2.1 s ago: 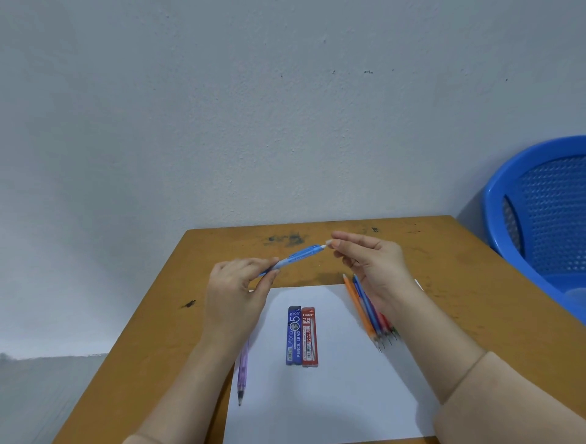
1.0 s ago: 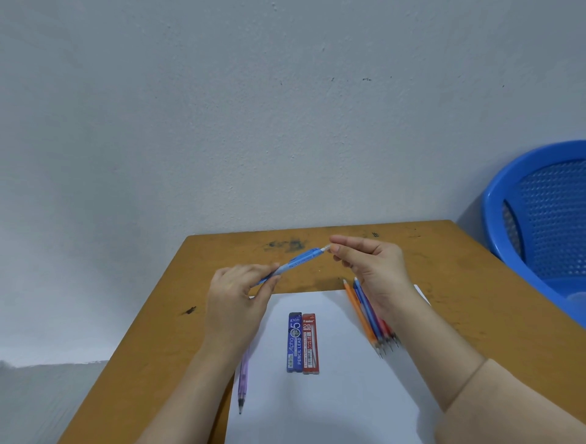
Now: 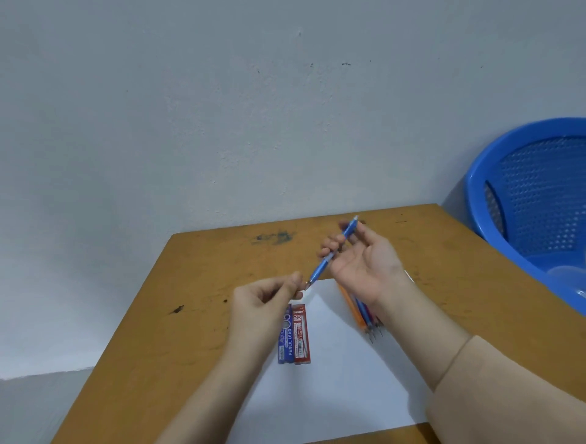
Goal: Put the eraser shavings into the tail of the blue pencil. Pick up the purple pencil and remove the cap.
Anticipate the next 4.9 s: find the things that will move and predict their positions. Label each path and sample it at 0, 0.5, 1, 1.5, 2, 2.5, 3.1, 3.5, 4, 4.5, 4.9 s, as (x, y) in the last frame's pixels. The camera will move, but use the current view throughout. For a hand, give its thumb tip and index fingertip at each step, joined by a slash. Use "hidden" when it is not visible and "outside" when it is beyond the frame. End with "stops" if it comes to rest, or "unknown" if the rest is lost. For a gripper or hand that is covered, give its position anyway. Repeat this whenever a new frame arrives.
light blue mechanical pencil: (331, 254) (355, 267) (357, 266) (357, 263) (338, 241) (336, 268) (337, 307) (342, 306) (342, 304) (340, 309) (340, 309)
left hand: (296, 273)/(304, 278) (277, 265)/(317, 290) (276, 264)/(320, 289) (280, 264)/(317, 287) (275, 261)/(304, 276) (224, 272)/(226, 270) (219, 286)/(211, 276) stops
right hand: (349, 220)/(341, 225) (382, 235)/(379, 255) (387, 239)/(384, 257) (388, 235)/(383, 252) (348, 214)/(335, 216) (324, 253)/(323, 238) (320, 290)/(321, 261) (319, 288)/(316, 258) (323, 283)/(320, 261) (243, 317)/(244, 282) (224, 347)/(236, 295)

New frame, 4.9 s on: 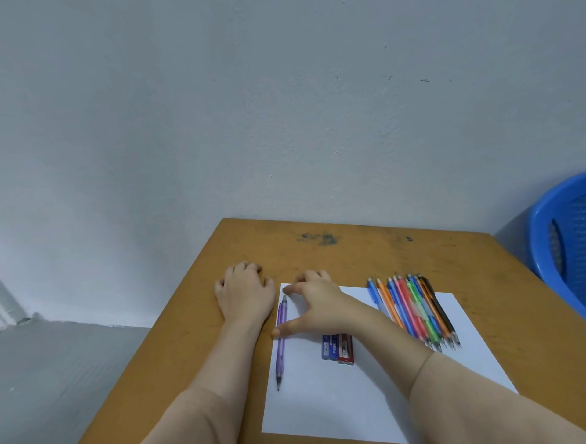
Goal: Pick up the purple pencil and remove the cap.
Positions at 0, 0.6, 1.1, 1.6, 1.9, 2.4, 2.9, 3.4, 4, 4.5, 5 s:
purple mechanical pencil: (281, 341) (310, 315) (362, 295) (354, 285) (348, 282) (329, 270) (331, 273) (348, 281) (363, 283) (387, 334) (369, 375)
small clear pencil cap: (285, 297) (325, 264) (412, 275) (415, 277) (431, 275) (384, 324) (388, 330) (435, 341) stops
left hand: (264, 272)/(258, 261) (260, 269)/(258, 260) (352, 297)/(353, 284) (333, 288)/(338, 279) (329, 287)/(335, 278) (308, 278)/(315, 268) (312, 278)/(318, 268) (325, 283)/(332, 274) (352, 290)/(349, 280) (306, 277)/(300, 262) (299, 283)/(284, 263)
right hand: (271, 331)/(282, 286) (314, 285)/(319, 258) (387, 280)/(399, 267) (397, 271)/(390, 267) (406, 269)/(399, 265) (360, 304)/(360, 302) (354, 312)/(356, 303) (391, 270)/(384, 265) (379, 270)/(381, 261) (388, 303)/(380, 286) (366, 337)/(361, 315)

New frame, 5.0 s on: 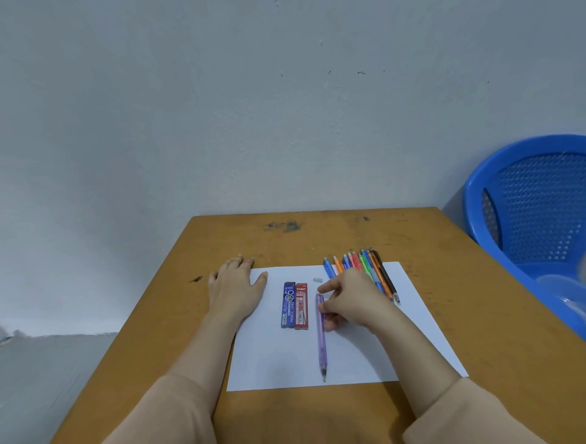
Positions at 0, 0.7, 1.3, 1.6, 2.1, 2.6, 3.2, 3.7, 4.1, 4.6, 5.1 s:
small clear pencil cap: (318, 280) (318, 280) (318, 280) hidden hidden hidden hidden hidden (246, 265) (278, 254) (305, 273)
left hand: (263, 267)/(249, 251) (263, 268)/(250, 252) (263, 267)/(250, 252) (264, 267)/(250, 252) (263, 266)/(250, 252) (261, 266)/(250, 250) (262, 266)/(248, 251) (238, 265)/(219, 252) (237, 264)/(219, 251) (245, 263)/(232, 251) (259, 267)/(247, 252)
right hand: (320, 305)/(317, 288) (318, 303)/(316, 289) (330, 262)/(320, 255) (315, 272)/(301, 257) (297, 246)/(285, 241) (268, 261)/(265, 255) (261, 261)/(258, 259) (260, 263)/(260, 256) (257, 260)/(257, 262) (289, 252)/(283, 250) (315, 267)/(307, 270)

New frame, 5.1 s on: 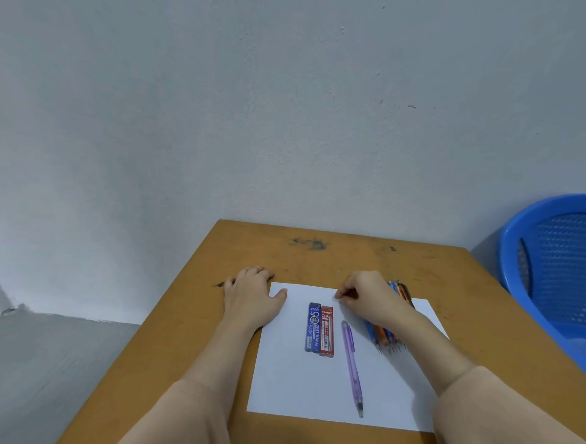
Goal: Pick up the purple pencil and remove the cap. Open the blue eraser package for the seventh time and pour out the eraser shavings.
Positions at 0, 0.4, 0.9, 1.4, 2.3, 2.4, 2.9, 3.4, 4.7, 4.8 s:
blue pencil lead case: (313, 328) (313, 328) (313, 328) (313, 328) (342, 286) (343, 284) (337, 279) (344, 283) (350, 281) (360, 266)
left hand: (285, 283)/(273, 265) (286, 283)/(273, 265) (285, 283)/(273, 264) (285, 284)/(273, 266) (318, 273)/(322, 260) (328, 277)/(333, 263) (334, 282)/(335, 269) (336, 286)/(341, 277) (337, 286)/(342, 282) (330, 279)/(335, 276)
right hand: (343, 292)/(333, 294) (343, 291)/(330, 288) (351, 283)/(338, 274) (310, 326)/(309, 295) (329, 310)/(336, 256) (327, 307)/(338, 252) (324, 304)/(338, 250) (359, 279)/(358, 261) (359, 279)/(356, 269) (371, 268)/(367, 255)

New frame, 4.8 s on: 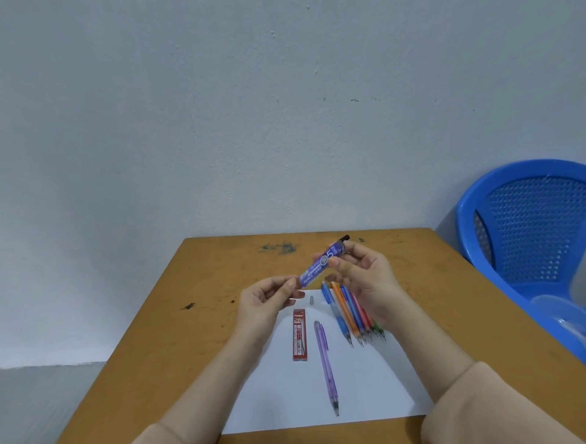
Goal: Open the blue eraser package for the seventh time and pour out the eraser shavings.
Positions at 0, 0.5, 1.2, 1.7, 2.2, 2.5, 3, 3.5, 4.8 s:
blue pencil lead case: (320, 265) (325, 270) (322, 274) (324, 272) (323, 271) (324, 267) (321, 270) (328, 265) (337, 258)
left hand: (293, 283)/(299, 278) (266, 265)/(297, 273) (262, 266)/(297, 277) (262, 266)/(297, 279) (265, 266)/(296, 274) (279, 272)/(289, 271) (302, 289)/(301, 281) (293, 286)/(296, 281) (291, 286)/(291, 280)
right hand: (328, 265)/(325, 253) (334, 273)/(310, 249) (335, 278)/(311, 257) (337, 276)/(312, 264) (335, 279)/(314, 265) (338, 275)/(314, 263) (333, 277)/(311, 265) (341, 270)/(318, 258) (349, 265)/(328, 250)

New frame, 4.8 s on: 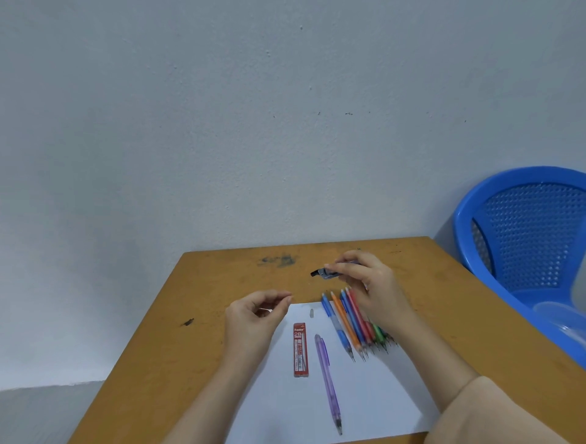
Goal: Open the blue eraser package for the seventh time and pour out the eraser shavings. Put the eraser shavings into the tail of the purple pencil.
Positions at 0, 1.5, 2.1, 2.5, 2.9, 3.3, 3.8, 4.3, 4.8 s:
purple mechanical pencil: (329, 383) (329, 383) (329, 383) (329, 383) (329, 383) (329, 383) (329, 383) (329, 383) (333, 368)
blue pencil lead case: (336, 270) (335, 275) (284, 324) (285, 341) (285, 344) (286, 350) stops
left hand: (290, 300)/(290, 294) (256, 288)/(257, 286) (249, 289)/(250, 286) stops
right hand: (348, 277)/(326, 262) (328, 275)/(328, 247) (285, 319)/(283, 291) (285, 328)/(276, 300) (283, 327)/(276, 306) (281, 332)/(276, 315) (313, 304)/(300, 294) (306, 356)/(302, 316) (310, 344)/(302, 317)

